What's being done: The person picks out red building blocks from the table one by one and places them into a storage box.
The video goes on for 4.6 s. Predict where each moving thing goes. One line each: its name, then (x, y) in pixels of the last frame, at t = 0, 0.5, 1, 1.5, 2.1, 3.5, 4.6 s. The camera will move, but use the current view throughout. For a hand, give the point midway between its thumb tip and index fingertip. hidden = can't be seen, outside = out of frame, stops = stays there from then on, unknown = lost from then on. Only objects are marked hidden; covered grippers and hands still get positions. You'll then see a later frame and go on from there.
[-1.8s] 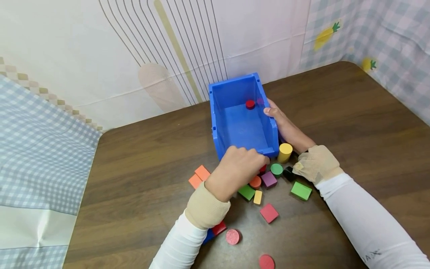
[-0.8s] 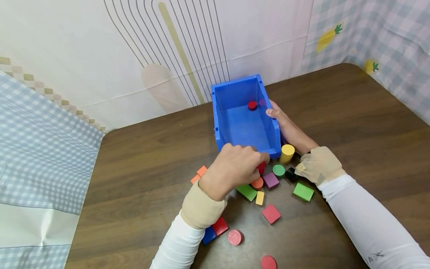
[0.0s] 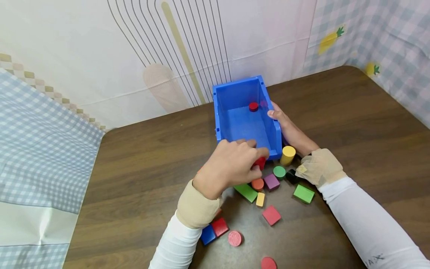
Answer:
red cylinder block: (260, 163) (258, 159) (256, 155) (253, 151) (251, 146) (252, 140) (254, 140)
left hand: (263, 163) (261, 158) (260, 155) (255, 151) (252, 146) (254, 140) (256, 140)

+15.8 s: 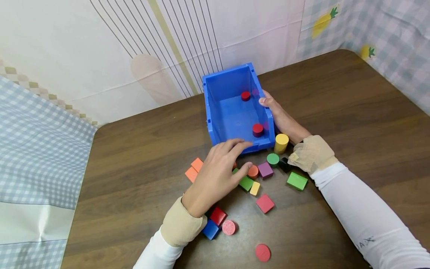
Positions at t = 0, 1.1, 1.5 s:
left hand: (253, 155) (250, 176) (250, 179)

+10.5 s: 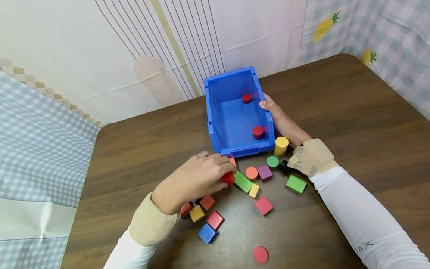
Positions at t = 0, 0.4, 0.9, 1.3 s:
red cylinder block: (228, 178) (230, 169) (229, 164) (228, 158)
left hand: (233, 180) (233, 171) (233, 162) (233, 155)

